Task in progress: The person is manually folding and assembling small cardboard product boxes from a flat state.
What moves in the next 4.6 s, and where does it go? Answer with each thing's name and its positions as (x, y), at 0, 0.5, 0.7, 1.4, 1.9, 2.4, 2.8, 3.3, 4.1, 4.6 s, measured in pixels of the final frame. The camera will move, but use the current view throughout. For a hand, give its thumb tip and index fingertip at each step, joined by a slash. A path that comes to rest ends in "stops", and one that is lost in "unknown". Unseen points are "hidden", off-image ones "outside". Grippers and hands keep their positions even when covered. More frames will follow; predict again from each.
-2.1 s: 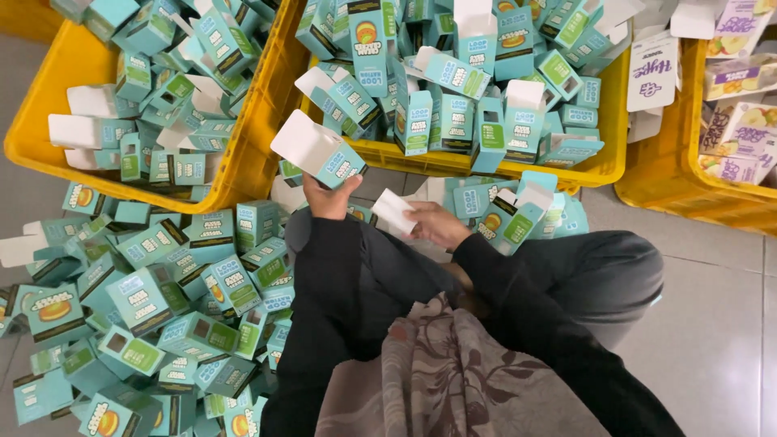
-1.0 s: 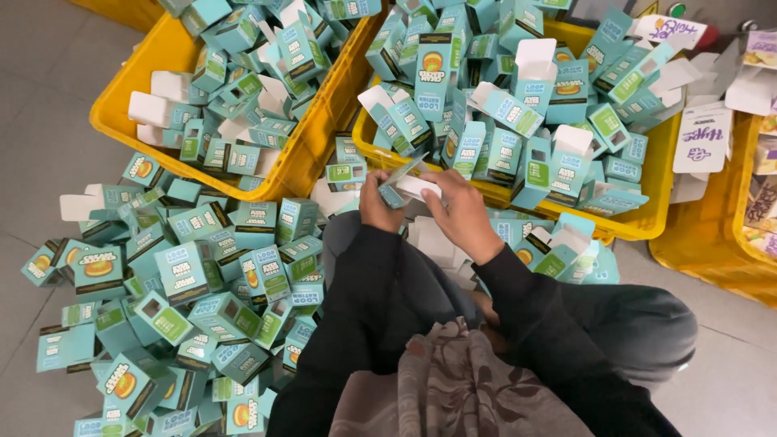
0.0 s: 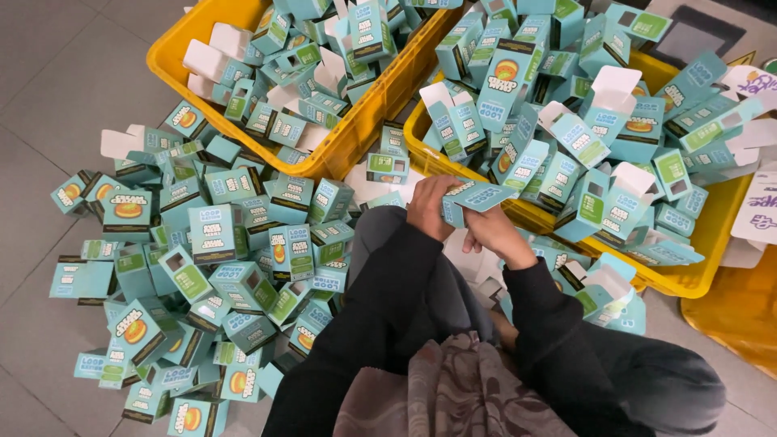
teal cardboard product box: (469, 202) (489, 215) (520, 255) (518, 287) (514, 299) (501, 296) (510, 269) (509, 269) (519, 274) (518, 272)
left hand: (457, 206)/(461, 182) (508, 249)/(485, 211) (541, 292)/(532, 239) (536, 292)/(535, 259) (545, 290)/(536, 273) (537, 288)/(517, 270) (557, 315)/(520, 225) (533, 306)/(524, 225) (546, 309)/(530, 224) (555, 304)/(517, 214)
right hand: (463, 202)/(464, 202) (553, 243)/(570, 210) (545, 269)/(569, 225) (553, 285)/(553, 266) (559, 286)/(558, 292) (545, 285)/(550, 292) (548, 272)/(570, 249) (545, 269)/(541, 251) (559, 264)/(554, 246) (549, 273)/(561, 245)

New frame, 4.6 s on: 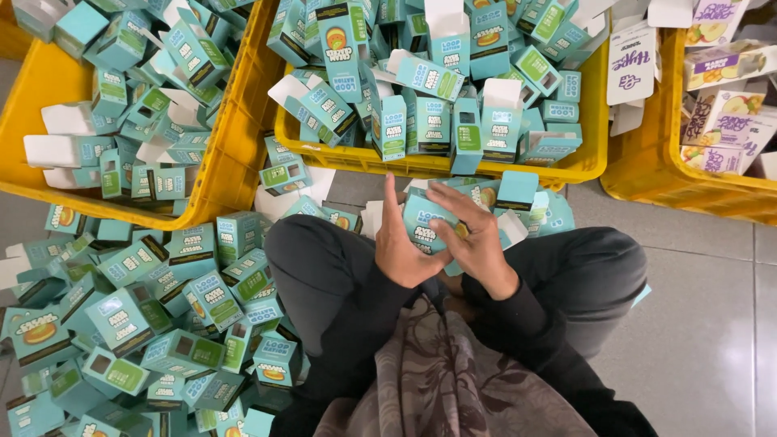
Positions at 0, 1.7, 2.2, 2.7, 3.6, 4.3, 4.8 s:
teal cardboard product box: (427, 222) hidden hidden hidden (122, 308) stops
teal cardboard product box: (571, 34) (571, 34) (578, 26) (591, 36) (352, 160) (380, 180) (391, 174)
white folded cardboard insert: hidden hidden hidden hidden (388, 223) (426, 192) (459, 180)
right hand: (432, 217)/(427, 188) (558, 184)/(555, 170) (580, 59)/(585, 22) (587, 60)/(577, 54) (407, 247)/(394, 211) (446, 194)/(428, 197) (421, 205)/(416, 198)

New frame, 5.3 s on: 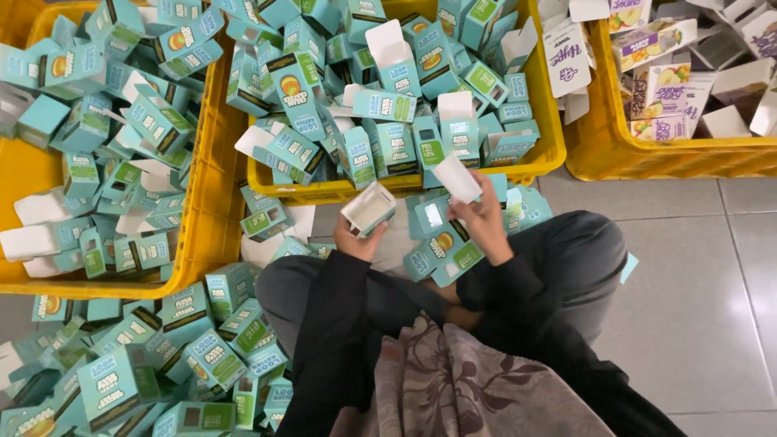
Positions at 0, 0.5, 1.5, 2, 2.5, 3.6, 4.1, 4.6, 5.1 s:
teal cardboard product box: (368, 210) (380, 216) (383, 214) (387, 214) (387, 213) (380, 215) (407, 239) (423, 272) (416, 252)
white folded cardboard insert: (456, 178) (411, 216) hidden hidden hidden hidden hidden hidden hidden
left hand: (389, 226)/(362, 206) (397, 229)/(370, 205) (387, 215)/(374, 200) (394, 222)/(378, 201) (393, 221)/(375, 200) (388, 219)/(372, 201) (426, 270)/(404, 230) (426, 269)/(411, 242) (452, 275)/(381, 215)
right hand: (456, 202)/(466, 173) (422, 237)/(419, 199) (389, 220)/(398, 227) (399, 222)/(401, 223) (392, 219)/(394, 229) (383, 221)/(386, 198) (420, 246)/(422, 198) (430, 252)/(439, 248) (426, 235)/(430, 227)

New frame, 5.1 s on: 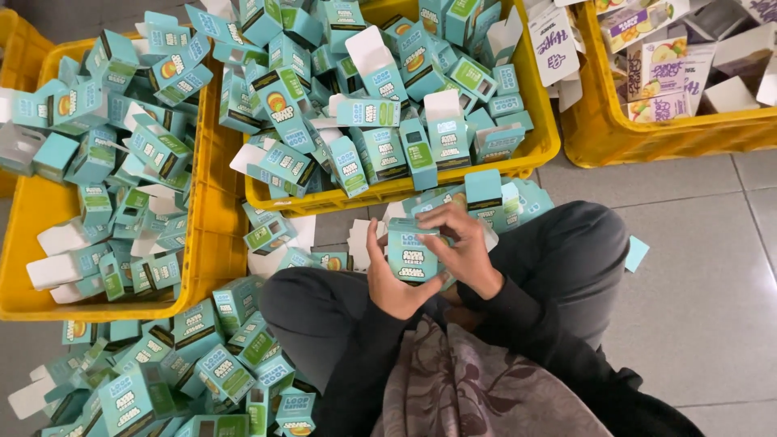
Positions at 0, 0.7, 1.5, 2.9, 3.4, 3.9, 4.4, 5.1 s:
teal cardboard product box: (413, 251) (425, 244) (415, 248) (181, 340) stops
teal cardboard product box: (498, 42) (498, 42) (498, 42) (498, 42) (516, 31) (491, 56) (290, 206) (280, 206)
left hand: (447, 272)/(373, 218) (442, 272)/(369, 213) (431, 267)/(357, 216) (326, 328)/(282, 312) (349, 317)/(305, 298) (355, 275)/(309, 255) (330, 215)/(272, 209) (325, 211)/(280, 208)
right hand: (419, 235)/(421, 226) (432, 221)/(416, 211) (409, 248)/(395, 219) (533, 70)/(529, 45) (520, 45)/(527, 34) (537, 70)/(517, 49) (394, 234)/(383, 222) (376, 261)/(378, 224)

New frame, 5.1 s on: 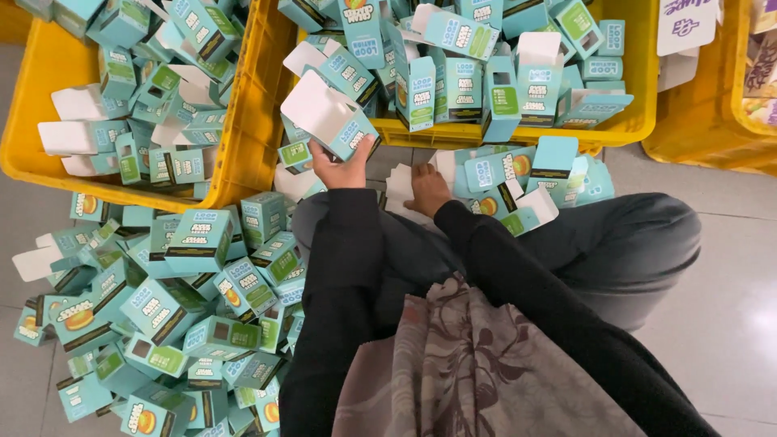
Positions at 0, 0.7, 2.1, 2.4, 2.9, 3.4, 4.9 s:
teal cardboard product box: (331, 119) (369, 142) (377, 147) (378, 150) (374, 151) (379, 147) (466, 210)
white folded cardboard insert: (402, 188) (443, 163) hidden hidden hidden hidden hidden
left hand: (374, 137)/(326, 124) (390, 144)/(357, 133) (385, 140)/(371, 139) (391, 144)/(369, 139) (388, 144)/(367, 137) (394, 147)/(372, 135) (455, 210)/(426, 163)
right hand: (406, 204)/(416, 166) (440, 180)/(450, 151) (363, 156)/(385, 165) (387, 151)/(402, 170) (398, 144)/(388, 153) (396, 148)/(380, 157) (475, 207)/(468, 177)

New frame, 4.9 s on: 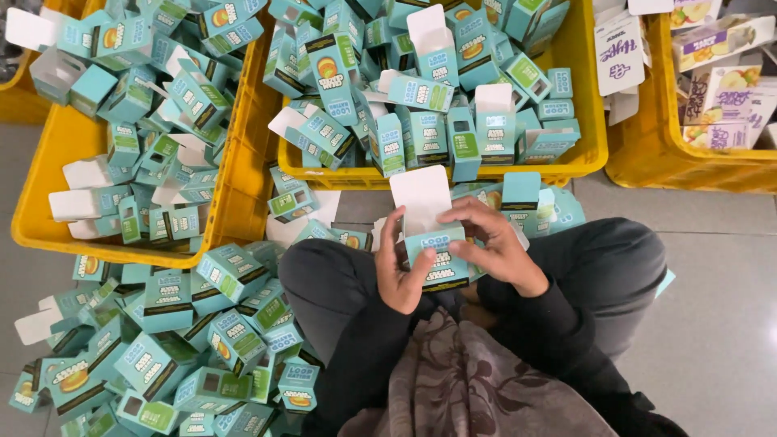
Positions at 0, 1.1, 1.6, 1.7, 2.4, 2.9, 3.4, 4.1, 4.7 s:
teal cardboard product box: (435, 249) (451, 248) (451, 249) (451, 249) (439, 246) (441, 251) (439, 251) (211, 237) hidden
left hand: (430, 250)/(402, 208) (474, 274)/(407, 211) (475, 273)/(409, 212) (473, 270)/(407, 211) (463, 261)/(379, 207) (464, 269)/(410, 206) (462, 265)/(417, 227) (222, 241)/(176, 222) (163, 294)/(111, 298)
right hand: (450, 245)/(441, 218) (461, 234)/(455, 218) (455, 226)/(446, 213) (455, 229)/(449, 215) (466, 227)/(445, 213) (450, 251)/(445, 222) (448, 248)/(441, 232) (505, 252)/(505, 221) (505, 248)/(501, 227)

